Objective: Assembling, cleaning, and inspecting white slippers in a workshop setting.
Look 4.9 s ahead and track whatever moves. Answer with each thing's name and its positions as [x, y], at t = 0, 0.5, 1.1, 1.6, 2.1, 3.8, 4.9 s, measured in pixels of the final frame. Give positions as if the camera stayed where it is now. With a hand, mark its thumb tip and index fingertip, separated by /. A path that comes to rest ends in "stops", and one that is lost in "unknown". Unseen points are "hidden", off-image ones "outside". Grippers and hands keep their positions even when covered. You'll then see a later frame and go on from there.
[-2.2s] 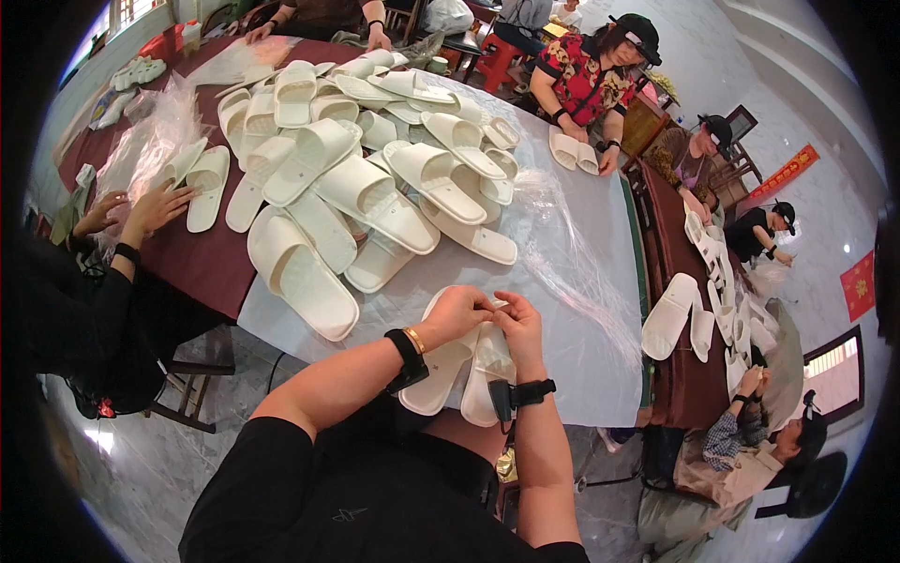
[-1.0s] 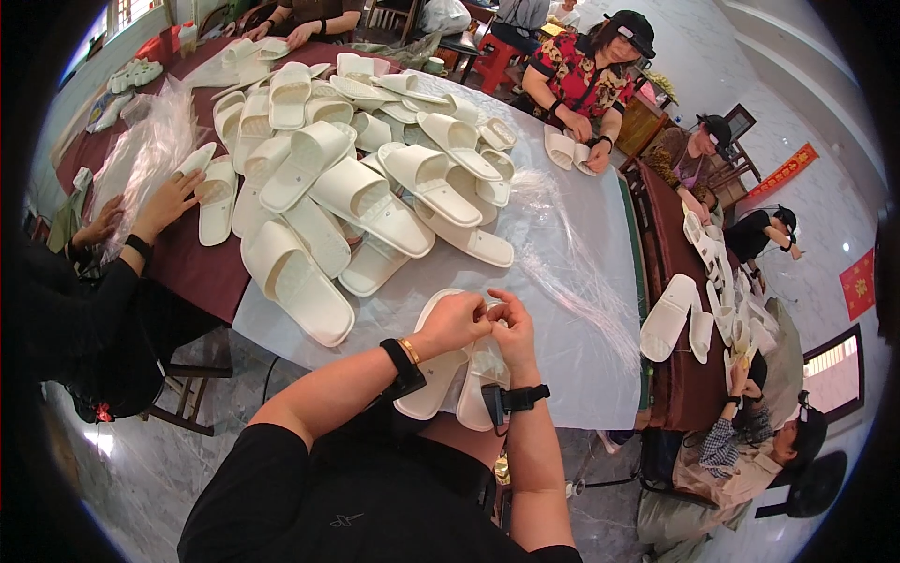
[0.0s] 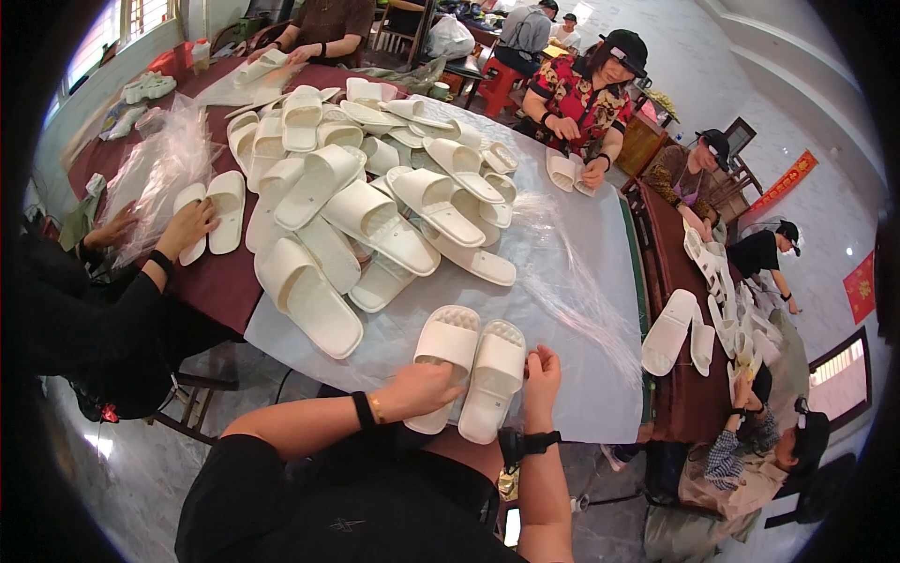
pair of white slippers: [470, 373] [442, 364] [386, 179] stops
white slipper: [700, 342] [700, 342] [700, 342] [700, 342] [700, 342] [700, 342] [686, 329]
white slipper: [668, 332] [668, 332] [668, 332] [668, 332] [668, 332] [667, 334] [706, 321]
left hand: [459, 388]/[439, 383] [455, 367]/[441, 367] [427, 304]/[421, 281] [449, 368]/[449, 358] [446, 370]/[448, 358] [433, 372]/[436, 362] [441, 371]/[443, 361]
right hand: [534, 355]/[536, 347] [542, 367]/[537, 358] [585, 378]/[582, 361] unknown

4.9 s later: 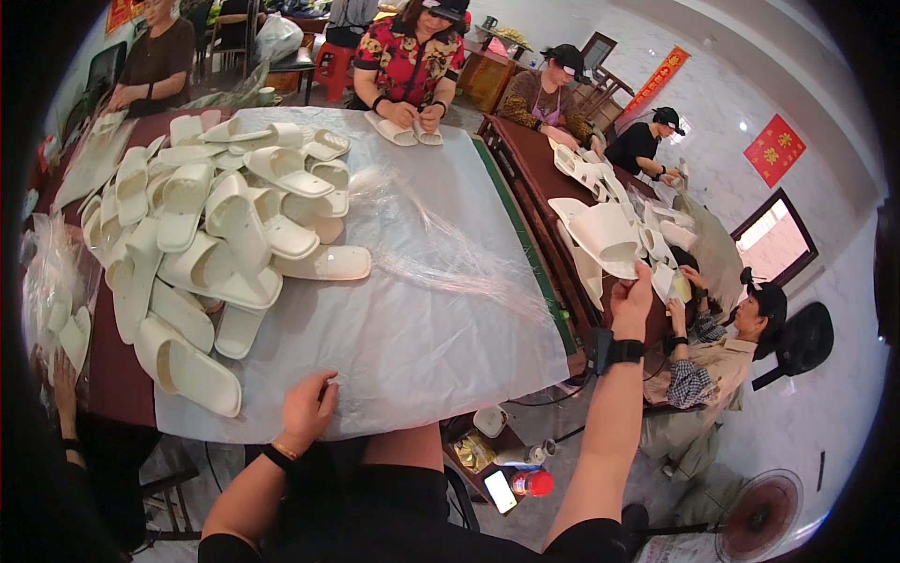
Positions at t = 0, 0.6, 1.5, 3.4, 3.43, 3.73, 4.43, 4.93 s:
white slipper: [579, 251] [337, 332] [325, 368] hidden hidden [325, 376] stops
white slipper: [598, 236] [431, 363] [389, 385] [381, 378] stops
thin clear plastic tie: hidden hidden hidden [468, 302] [468, 302] [472, 292] [381, 340] [281, 337]
left hand: [333, 387]/[332, 376] [259, 342]/[287, 339] [316, 426]/[305, 424] unknown
right hand: [637, 262]/[635, 263] [502, 294]/[490, 299] [402, 332]/[400, 318] [475, 316]/[477, 314] [480, 310]/[481, 309] [491, 297]/[488, 296] [404, 342]/[390, 328] [441, 316]/[434, 302]

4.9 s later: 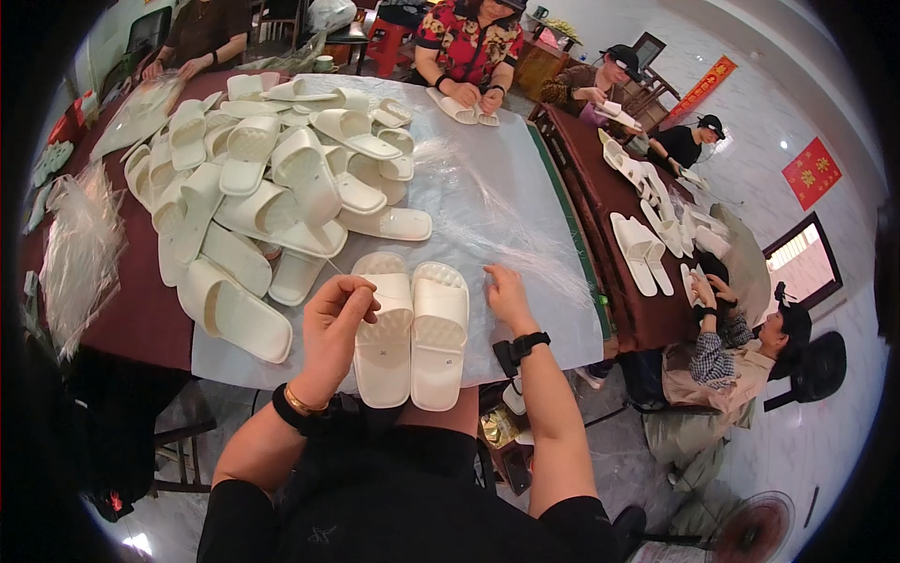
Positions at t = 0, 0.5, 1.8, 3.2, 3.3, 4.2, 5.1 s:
thin clear plastic tie: [352, 281] [396, 342] [399, 416] [371, 296] [373, 297] [425, 313] [415, 304]
left hand: [366, 291]/[373, 292] [372, 338]/[378, 339] [385, 394]/[378, 408] [351, 267]/[345, 271] [351, 266]/[345, 270] [431, 278]/[425, 276] [428, 285]/[423, 281]
right hand: [489, 286]/[484, 272] [441, 359]/[434, 344] [421, 417]/[420, 409] [423, 338]/[424, 324] [423, 337]/[424, 320] [425, 368]/[426, 361] [409, 333]/[414, 329]

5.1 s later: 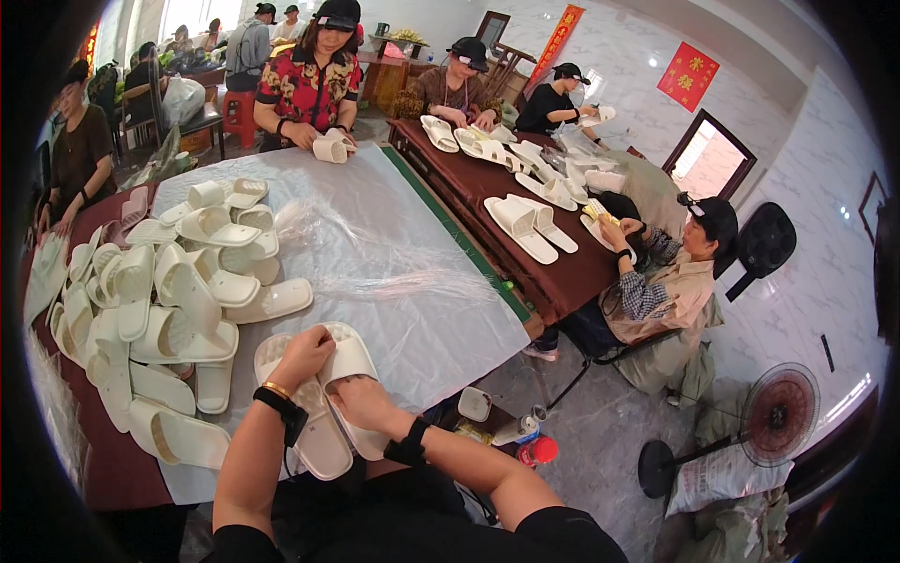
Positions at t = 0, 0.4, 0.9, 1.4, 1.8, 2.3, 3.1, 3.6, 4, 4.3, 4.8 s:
thin clear plastic tie: [328, 366] [327, 365] [332, 365] [320, 360] [326, 363] [311, 336] [305, 332] [301, 338] stops
left hand: [330, 344]/[327, 342] [336, 346]/[335, 348] [336, 337]/[337, 340] [309, 321]/[311, 323] [307, 319]/[309, 321] [307, 326]/[309, 327] [294, 326]/[297, 328] stops
right hand: [333, 395]/[337, 389] [330, 396]/[332, 390] [334, 399]/[339, 392] [336, 399]/[341, 383] [356, 400]/[349, 386] [312, 337]/[309, 328] [315, 328]/[316, 309] [310, 335]/[309, 333] [307, 339]/[310, 339] stops

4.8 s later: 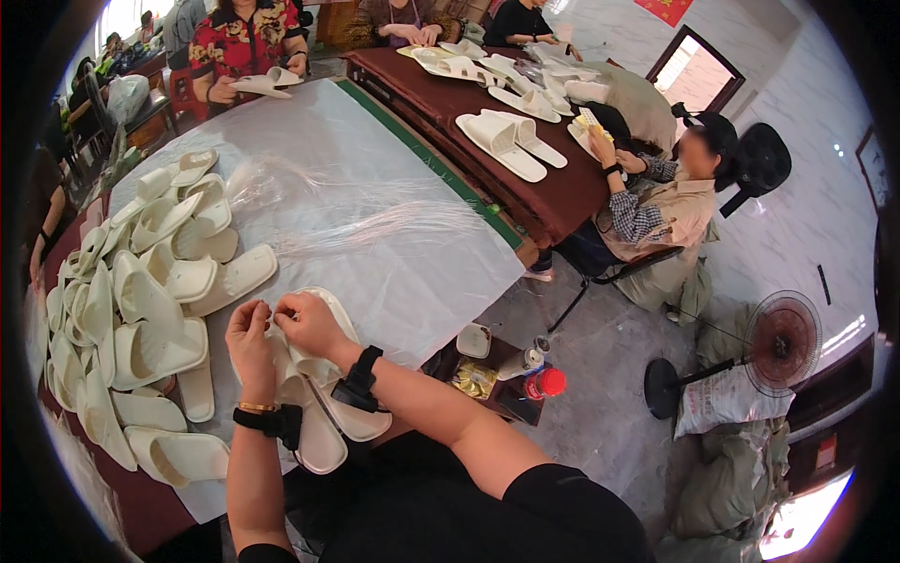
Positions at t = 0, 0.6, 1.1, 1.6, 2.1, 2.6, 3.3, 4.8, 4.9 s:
thin clear plastic tie: [273, 315] [280, 311] [289, 302] [282, 312] [285, 308] [286, 306] [284, 308] [291, 315] [291, 316]
left hand: [261, 306]/[262, 302] [271, 313]/[274, 308] [281, 306]/[283, 300] [278, 317]/[280, 309] [280, 313]/[283, 307] [279, 312]/[281, 307] [277, 314]/[280, 308] [286, 318]/[285, 314] [285, 317]/[284, 314]
right hand: [278, 315]/[283, 314] [288, 307]/[288, 305] [294, 298]/[289, 293] [290, 306]/[286, 302] [290, 301]/[289, 299] [290, 300]/[287, 298] [289, 303]/[287, 300] [294, 310]/[295, 307] [294, 310]/[295, 307]

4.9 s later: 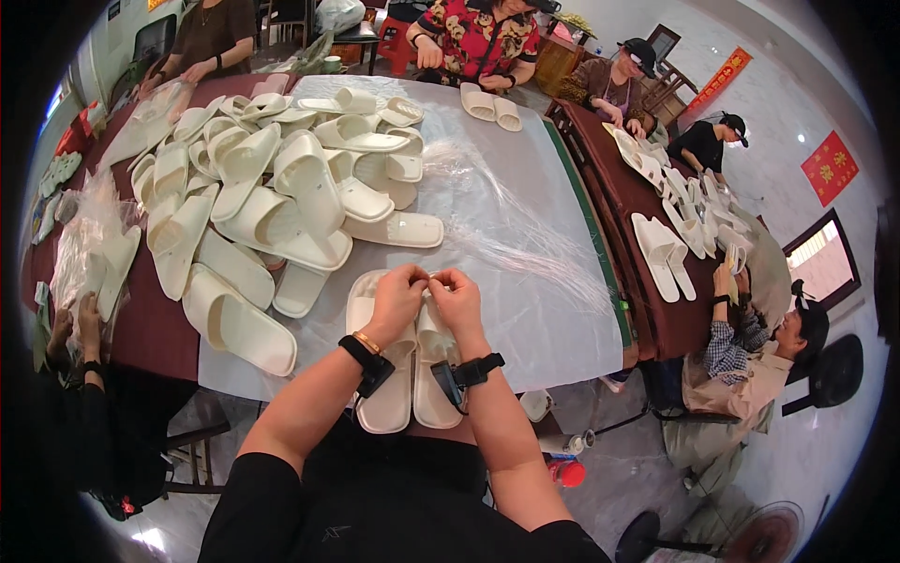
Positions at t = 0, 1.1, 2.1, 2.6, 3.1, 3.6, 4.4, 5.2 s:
white slipper: [385, 355] [385, 355] [381, 340] [350, 296] [220, 176] stops
white slipper: [437, 352] [437, 352] [445, 343] [402, 342] [167, 255] stops
left hand: [424, 281]/[423, 278] [415, 279]/[411, 276] [431, 346]/[402, 346] [377, 317]/[371, 314] [255, 197]/[230, 188] [395, 308]/[381, 286] [382, 327]/[384, 303] [386, 337]/[387, 319]
right hand: [433, 280]/[433, 278] [429, 271]/[428, 273] [509, 299]/[510, 291] [512, 302]/[512, 297] [508, 300]/[508, 297] [504, 309]/[506, 304] [663, 293]/[668, 290] [660, 288]/[656, 295]

